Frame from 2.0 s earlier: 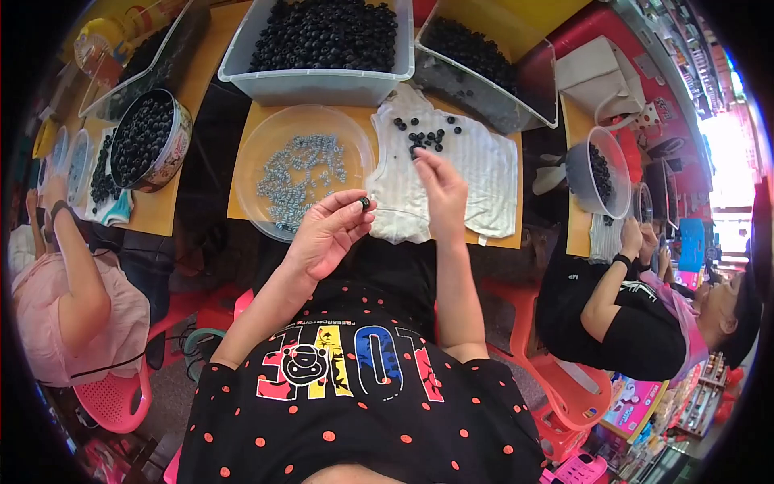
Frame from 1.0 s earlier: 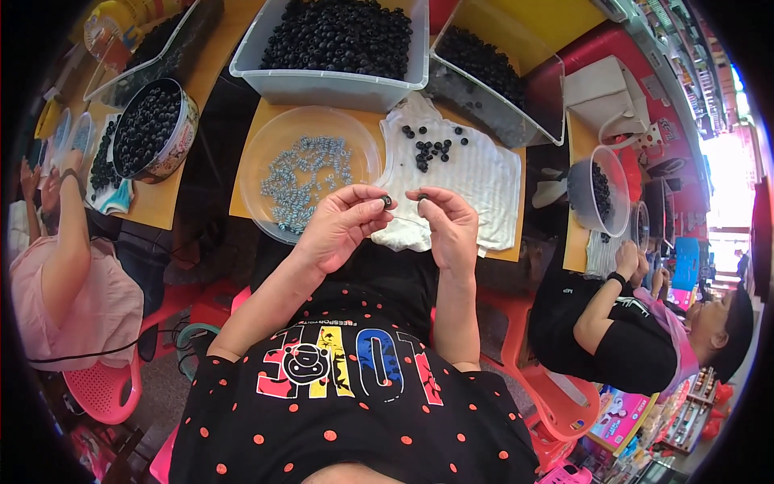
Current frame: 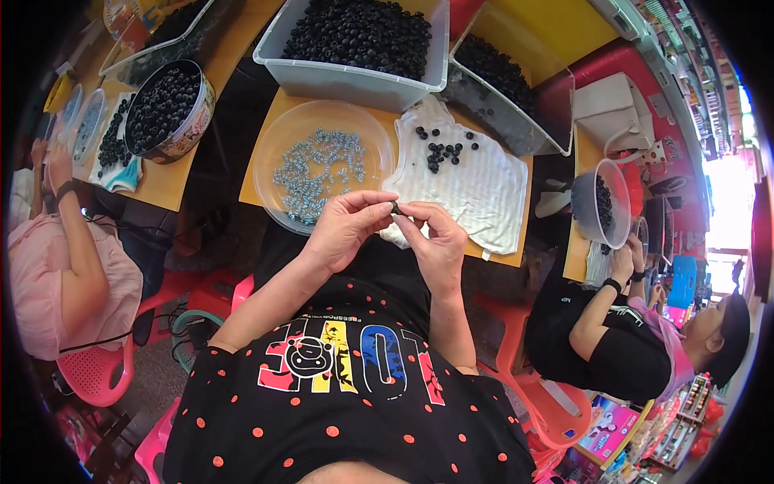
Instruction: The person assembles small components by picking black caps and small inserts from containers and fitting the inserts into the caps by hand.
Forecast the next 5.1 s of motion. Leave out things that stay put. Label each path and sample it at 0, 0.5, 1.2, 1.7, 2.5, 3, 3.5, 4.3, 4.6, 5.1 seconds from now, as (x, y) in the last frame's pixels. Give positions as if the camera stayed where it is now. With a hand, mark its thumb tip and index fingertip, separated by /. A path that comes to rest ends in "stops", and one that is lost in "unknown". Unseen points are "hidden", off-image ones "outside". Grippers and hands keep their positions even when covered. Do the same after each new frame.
black round cap: (394, 208) (398, 216) (386, 217) (384, 228) hidden hidden hidden hidden hidden hidden
black round cap: hidden hidden hidden hidden (442, 171) (369, 234) (333, 230) (356, 186) (357, 191) (359, 201)
left hand: (384, 204)/(392, 195) (391, 213)/(393, 205) (375, 215)/(377, 196) (377, 225)/(379, 210) (399, 148)/(411, 127) (360, 239)/(366, 229) (326, 235)/(329, 223) (346, 188)/(353, 180) (348, 187)/(353, 179) (349, 200)/(356, 194)
right hand: (400, 219)/(404, 208) (403, 227)/(405, 212) (381, 229)/(380, 205) (379, 236)/(379, 223) (439, 181)/(444, 173) (376, 238)/(373, 231) (387, 178)/(385, 176) (367, 192)/(368, 180) (362, 202)/(362, 185) (446, 165)/(448, 157)

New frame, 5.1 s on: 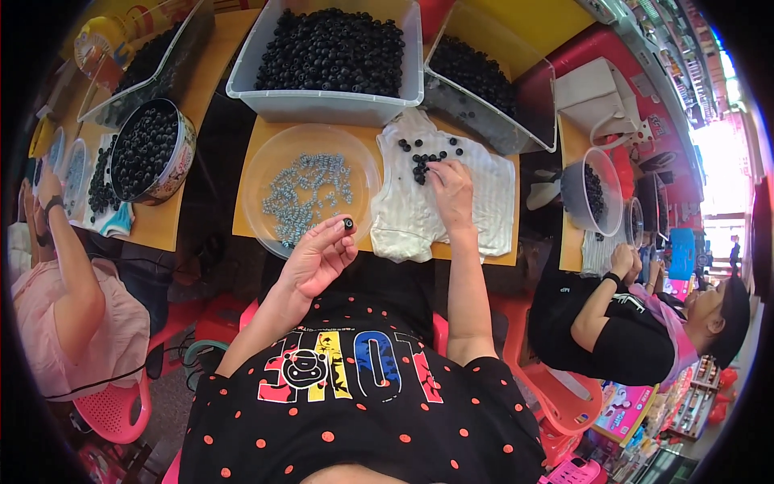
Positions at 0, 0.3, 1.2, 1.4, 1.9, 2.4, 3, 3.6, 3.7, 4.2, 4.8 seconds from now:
black round cap: (348, 224) (354, 221) (362, 209) (369, 208) (367, 216) (371, 224) (373, 225) (372, 237) (372, 243) (374, 256) (376, 242)
small black insert: hidden hidden (416, 190) (390, 208) (371, 220) hidden hidden hidden hidden hidden hidden
left hand: (338, 225)/(344, 217) (343, 222)/(349, 214) (352, 210)/(358, 203) (356, 208)/(365, 200) (358, 215)/(365, 206) (361, 220)/(370, 214) (363, 225)/(365, 216) (363, 234)/(368, 227) (363, 240)/(365, 231) (368, 251)/(363, 241) (370, 237)/(372, 226)
right hand: (432, 174)/(432, 165) (429, 179)/(431, 172) (415, 199)/(419, 190) (392, 217)/(398, 205) (374, 228)/(377, 222) (371, 236)/(380, 226) (379, 236)/(383, 224) (373, 248)/(377, 234) (372, 254)/(373, 237) (372, 266)/(371, 248) (391, 247)/(394, 217)

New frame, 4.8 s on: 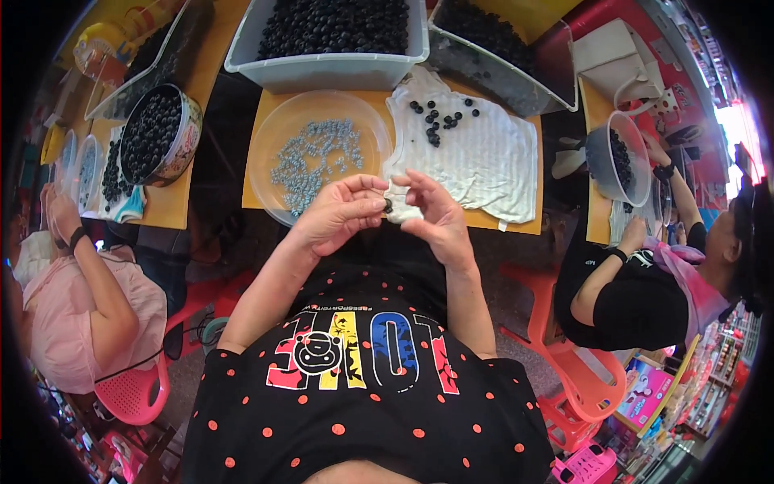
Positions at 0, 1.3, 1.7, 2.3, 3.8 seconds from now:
black round cap: hidden (329, 214) (297, 215) (315, 204) (376, 189)
left hand: (379, 200)/(382, 189) (324, 217)/(331, 205) (292, 219)/(296, 206) (308, 206)/(313, 194) (365, 192)/(369, 184)
right hand: (403, 212)/(406, 180) (381, 180)/(379, 169) (357, 160)/(352, 153) (355, 158)/(351, 154) (456, 134)/(456, 127)

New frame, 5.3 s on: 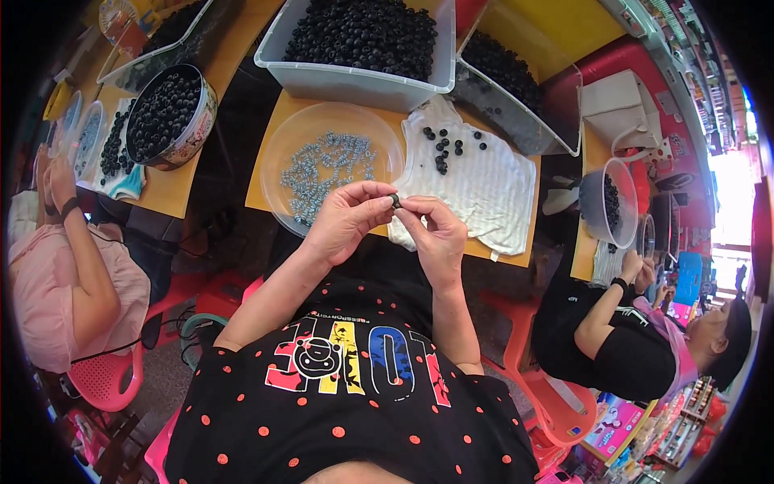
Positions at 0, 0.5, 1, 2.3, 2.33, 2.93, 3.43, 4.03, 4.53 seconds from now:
black round cap: (394, 200) (394, 218) (396, 221) hidden hidden hidden hidden hidden hidden
black round cap: hidden hidden hidden (424, 207) (423, 208) (367, 190) (317, 175) (325, 183) (349, 195)
small black insert: hidden hidden hidden hidden hidden (431, 233) (435, 161) (455, 184) (455, 184)
left hand: (384, 199)/(391, 189) (386, 212)/(390, 193) (391, 216)/(397, 198) (416, 195)/(418, 193) (419, 199)/(420, 197) (412, 232)/(416, 223) (311, 178)/(314, 169) (318, 183)/(323, 174) (339, 195)/(345, 186)
right hand: (400, 213)/(405, 205) (391, 229)/(393, 206) (406, 221)/(405, 204) (425, 209)/(427, 199) (426, 211)/(427, 202) (431, 232)/(434, 225) (442, 169)/(446, 160) (365, 172)/(364, 170) (360, 203)/(359, 183)

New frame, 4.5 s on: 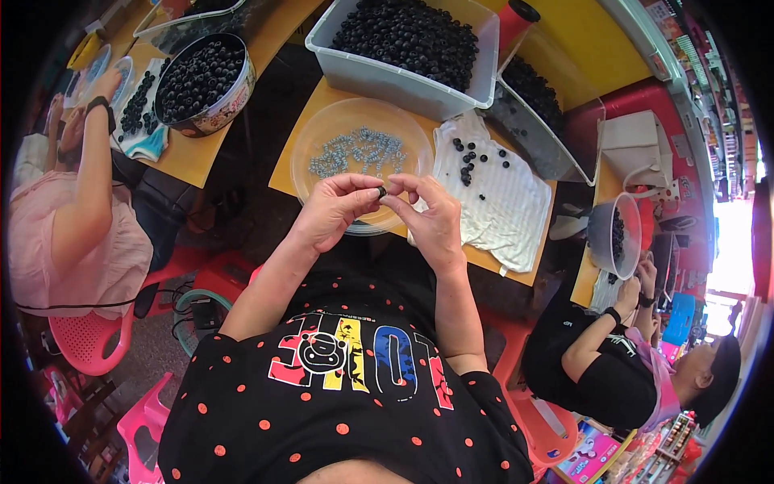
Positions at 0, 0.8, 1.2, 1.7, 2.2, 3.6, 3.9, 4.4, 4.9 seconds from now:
black round cap: (381, 191) (407, 212) (425, 203) (423, 208) (422, 216) hidden hidden hidden hidden
small black insert: (481, 197) (481, 198) (460, 206) (433, 215) (426, 222) hidden hidden hidden hidden
black round cap: (505, 163) (505, 163) (505, 163) (505, 163) (505, 163) (505, 163) (507, 165) (467, 200) (379, 276)
left hand: (371, 189)/(377, 182) (399, 208)/(407, 204) (416, 199)/(423, 193) (412, 204)/(418, 197) (413, 212)/(419, 205) (436, 113)/(442, 103) (444, 91)/(449, 68) (439, 196)/(444, 192) (373, 274)/(380, 266)
right hand: (391, 200)/(394, 180) (484, 199)/(487, 190) (458, 213)/(464, 203) (434, 223)/(440, 212) (426, 228)/(433, 223) (490, 193)/(491, 184) (503, 169)/(510, 160) (464, 206)/(470, 192) (431, 208)/(434, 198)

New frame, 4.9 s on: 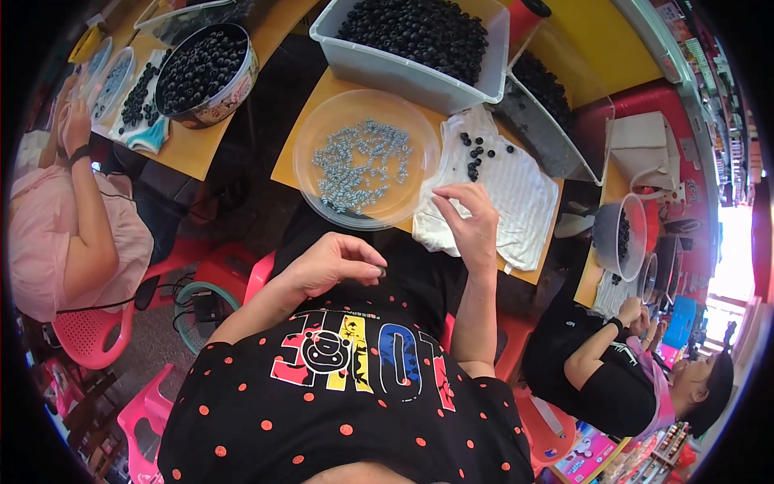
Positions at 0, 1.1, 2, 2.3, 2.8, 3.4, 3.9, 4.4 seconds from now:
black round cap: (382, 272) (382, 198) (416, 212) (418, 213) (436, 207) (451, 212) (444, 215) (441, 242)
small black insert: hidden hidden hidden hidden (482, 193) (454, 215) (439, 218) hidden
left hand: (376, 270)/(383, 262) (376, 199)/(383, 192) (398, 207)/(403, 201) (400, 209)/(405, 203) (418, 202)/(425, 196) (433, 204)/(438, 199) (429, 208)/(434, 202) (428, 230)/(429, 212)
right hand: (436, 204)/(440, 193) (420, 182)/(417, 173) (445, 205)/(445, 195) (474, 184)/(480, 177) (481, 198)/(485, 187) (453, 223)/(462, 213) (437, 225)/(448, 220) (427, 246)/(433, 227)

